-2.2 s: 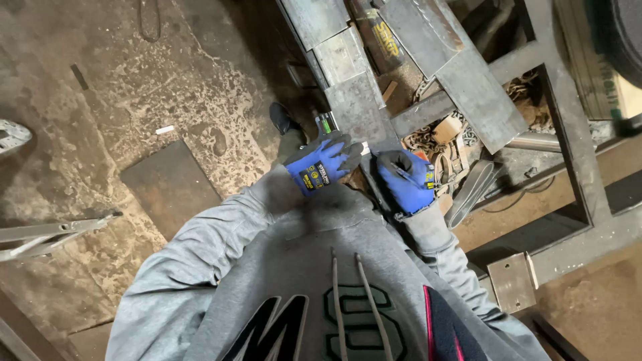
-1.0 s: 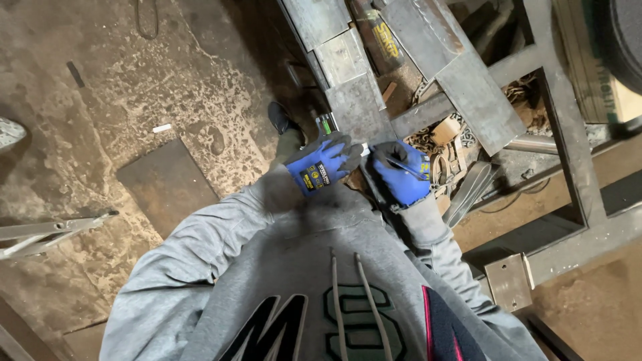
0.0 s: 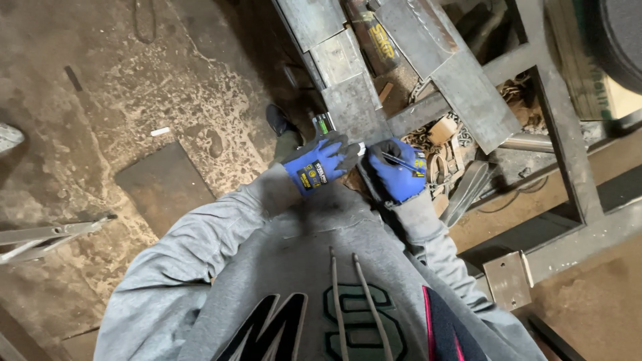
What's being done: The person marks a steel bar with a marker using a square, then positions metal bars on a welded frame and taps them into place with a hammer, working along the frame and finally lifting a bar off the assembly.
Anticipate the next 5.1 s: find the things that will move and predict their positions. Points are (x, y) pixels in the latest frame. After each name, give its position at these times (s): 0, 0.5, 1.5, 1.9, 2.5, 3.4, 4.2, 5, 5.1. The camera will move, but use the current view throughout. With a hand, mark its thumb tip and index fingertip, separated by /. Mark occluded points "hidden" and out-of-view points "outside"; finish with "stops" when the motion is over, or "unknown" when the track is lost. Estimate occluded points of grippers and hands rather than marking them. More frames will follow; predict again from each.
combination square with green level: (328, 135) (317, 136) (280, 158) (282, 161) (285, 161) (317, 146) (334, 140) (338, 136) (338, 136)
blue marker pen: (398, 161) (408, 158) (400, 130) (396, 59) (398, 62) (396, 200) (420, 143) (389, 136) (390, 133)
short steel plate with rusty streak: (417, 35) (417, 35) (417, 35) (414, 43) (416, 42) (390, 160) (361, 130) stops
short shiny steel plate: (356, 110) (360, 118) (328, 36) stops
left hand: (333, 161)/(352, 144) (327, 171)/(321, 154) (281, 198)/(293, 178) (284, 202)/(296, 182) (290, 197)/(298, 182) (324, 181)/(326, 174) (321, 137)/(324, 114) (326, 129)/(322, 117) (327, 127)/(323, 117)
right hand: (372, 156)/(374, 156) (370, 155)/(383, 138) (365, 115)/(404, 88) (405, 78)/(440, 41) (402, 83)/(447, 44) (386, 177)/(419, 165) (394, 121)/(395, 111) (369, 125)/(368, 116) (368, 124)/(366, 116)

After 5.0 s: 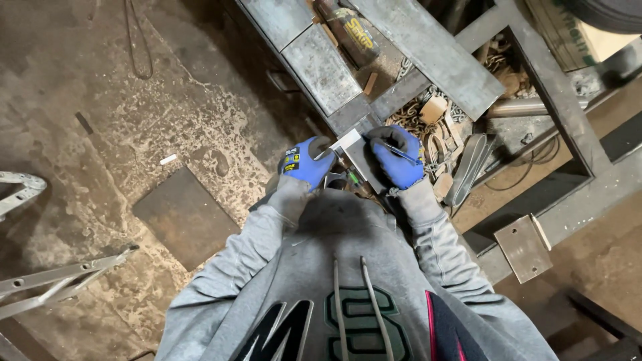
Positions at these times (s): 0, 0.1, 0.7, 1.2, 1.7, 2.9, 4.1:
combination square with green level: (346, 157) (346, 158) (347, 156) (347, 156) (345, 158) (343, 159) (315, 157)
blue marker pen: (396, 151) (397, 149) (394, 144) (393, 147) (393, 144) (388, 141) (380, 192)
short steel plate with rusty streak: (369, 152) (369, 152) (369, 152) (369, 152) (369, 152) (369, 152) (355, 142)
left hand: (334, 153)/(327, 141) (334, 151)/(329, 141) (334, 151)/(334, 143) (335, 153)/(334, 145) (333, 154)/(334, 147) (330, 155)/(329, 145) (321, 189)/(326, 177)
right hand: (374, 144)/(373, 135) (373, 143)/(371, 136) (372, 140)/(371, 138) (370, 140)/(370, 141) (367, 137)/(371, 144) (363, 144)/(364, 137) (370, 197)/(381, 162)

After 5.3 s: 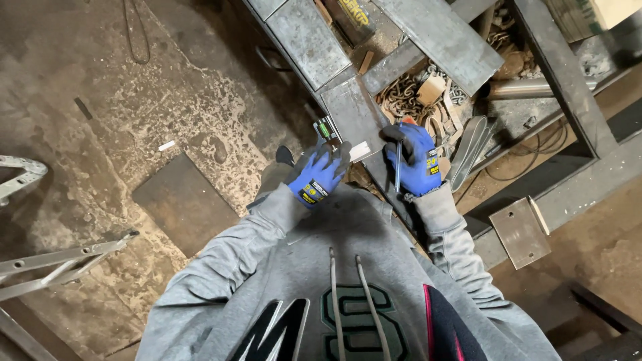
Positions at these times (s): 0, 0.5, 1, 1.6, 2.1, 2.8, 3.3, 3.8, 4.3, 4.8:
blue marker pen: (398, 166) (385, 159) (384, 152) (389, 151) (384, 153) (437, 136) (408, 167) (409, 167) (404, 159) (401, 166)
short steel plate with rusty streak: (354, 117) (354, 118) (349, 121) (348, 119) (342, 121) (351, 124) stops
left hand: (333, 184)/(342, 171) (341, 179)/(348, 159) (345, 182)/(350, 161) (337, 180)/(352, 159) (341, 177)/(344, 158) (345, 178)/(343, 158) (338, 176)/(347, 156) (325, 151)/(339, 149) (335, 168)/(340, 154) (345, 177)/(349, 158)
right hand: (387, 149)/(388, 134) (376, 140)/(379, 122) (377, 133)/(371, 122) (379, 132)/(372, 122) (372, 137)/(368, 121) (406, 141)/(401, 128) (386, 161)/(385, 153) (387, 164)/(385, 156) (382, 161)/(382, 155) (380, 163)/(381, 156)

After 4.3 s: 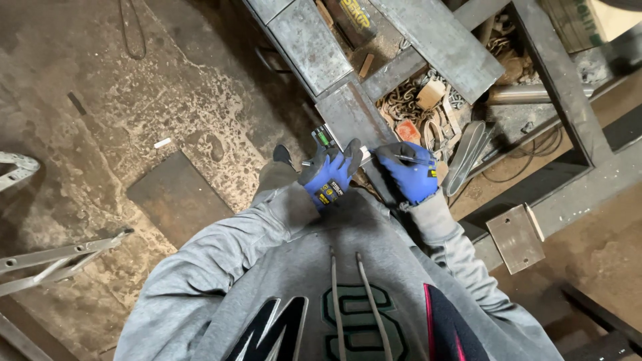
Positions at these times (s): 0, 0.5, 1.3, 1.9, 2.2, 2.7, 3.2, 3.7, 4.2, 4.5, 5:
combination square with green level: (329, 146) (329, 144) (329, 145) (329, 145) (332, 143) (337, 135) (500, 176) (573, 243) (557, 246) (552, 257) (552, 257)
blue marker pen: (405, 158) (402, 165) (401, 168) (399, 160) (437, 183) (446, 214) (454, 251) (497, 259) (495, 280) (503, 279) hidden
left hand: (337, 167)/(342, 153) (348, 176)/(351, 157) (345, 179)/(350, 161) (341, 177)/(354, 154) (338, 173)/(357, 147) (326, 166)/(337, 126) (429, 201)/(441, 162) (378, 196)/(386, 175) (439, 216)/(444, 196) (463, 229)/(475, 213) (466, 228)/(484, 213)
right hand: (382, 160)/(383, 154) (381, 163)/(382, 155) (379, 165)/(381, 157) (374, 161)/(377, 159) (403, 165)/(404, 157) (438, 183)/(435, 165) (453, 221)/(449, 213) (515, 253)/(530, 258) (503, 271)/(521, 274) (515, 271)/(534, 264) (513, 277)/(540, 275)

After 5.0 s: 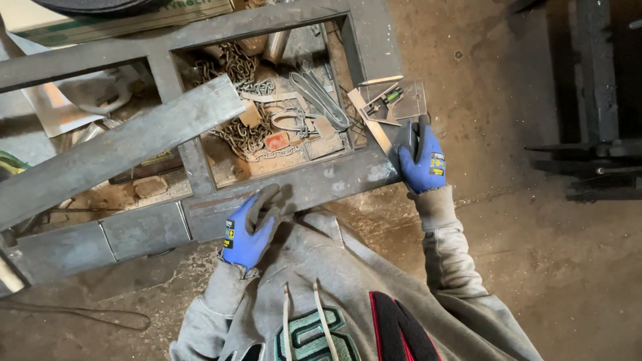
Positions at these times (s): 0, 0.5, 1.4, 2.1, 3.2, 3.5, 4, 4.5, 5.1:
short steel plate with rusty streak: (223, 214) (223, 214) (223, 214) (223, 214) (223, 214) (223, 214) (223, 214) (223, 214) (230, 199)
short shiny steel plate: (145, 230) (145, 230) (145, 230) (145, 230) (145, 230) (145, 230) (145, 230) (145, 230) (163, 214)
short grey steel plate: (63, 252) (63, 252) (63, 252) (63, 252) (133, 234) (98, 253) (85, 239) (49, 250) outside
hammer: (7, 273) (7, 273) (7, 273) (7, 273) (229, 224) (211, 238) (96, 238) (178, 213) (214, 207)
steel center punch: (382, 80) (382, 80) (386, 70) (93, 332) (139, 243) (109, 259) (107, 242) (124, 231) (175, 211)
left hand: (274, 215)/(274, 185) (264, 220)/(263, 189) (236, 241)/(231, 214) (48, 343)/(98, 313) (115, 252)/(122, 216) (112, 252)/(119, 217) (89, 247)/(89, 219) (115, 238)/(113, 211) (166, 241)/(158, 207)
right hand: (405, 149)/(421, 116) (407, 147)/(422, 118) (380, 78)/(386, 64) (108, 282)/(88, 258) (237, 233)/(240, 234) (218, 248)/(224, 241) (128, 248)/(134, 234) (202, 224)/(212, 214) (251, 222)/(243, 179)

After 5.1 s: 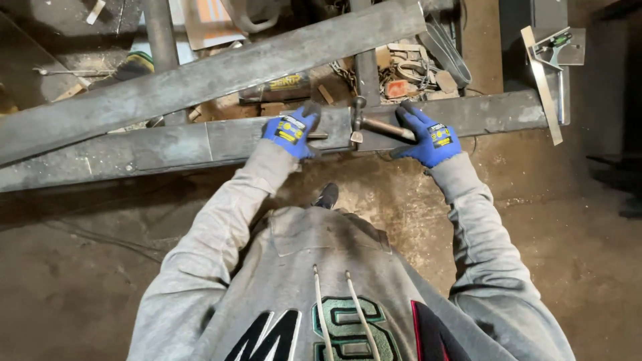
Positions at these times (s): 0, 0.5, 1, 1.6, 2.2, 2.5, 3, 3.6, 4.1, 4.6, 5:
short steel plate with rusty streak: (391, 126) (448, 132) (446, 134) (480, 85) (480, 85) (480, 85) (480, 85) (480, 85) hidden hidden hidden
short shiny steel plate: (321, 129) (355, 138) (393, 138) (405, 102) stops
hammer: (384, 127) (445, 130) (461, 122) (410, 146) (340, 181) (326, 176) (258, 203) (241, 216) (229, 210) stops
steel center punch: (315, 135) (330, 151) (377, 151) (206, 168) (156, 117) (166, 114) (184, 101) (144, 88) (149, 86) (140, 82) (143, 81)
left hand: (309, 160)/(313, 123) (339, 166)/(334, 123) (371, 164)/(380, 127) (213, 169)/(216, 157) (164, 125)/(171, 110) (173, 125)/(179, 109) (183, 111)/(186, 96) (148, 98)/(154, 82) (153, 98)/(161, 84) (143, 94)/(150, 78) (151, 96)/(152, 79)
right hand: (398, 157)/(405, 110) (451, 161)/(460, 120) (458, 151)/(470, 118) (399, 173)/(396, 157) (337, 207)/(342, 189) (327, 205)/(332, 188) (264, 230)/(271, 214) (247, 241)/(257, 225) (237, 236)/(247, 219) stops

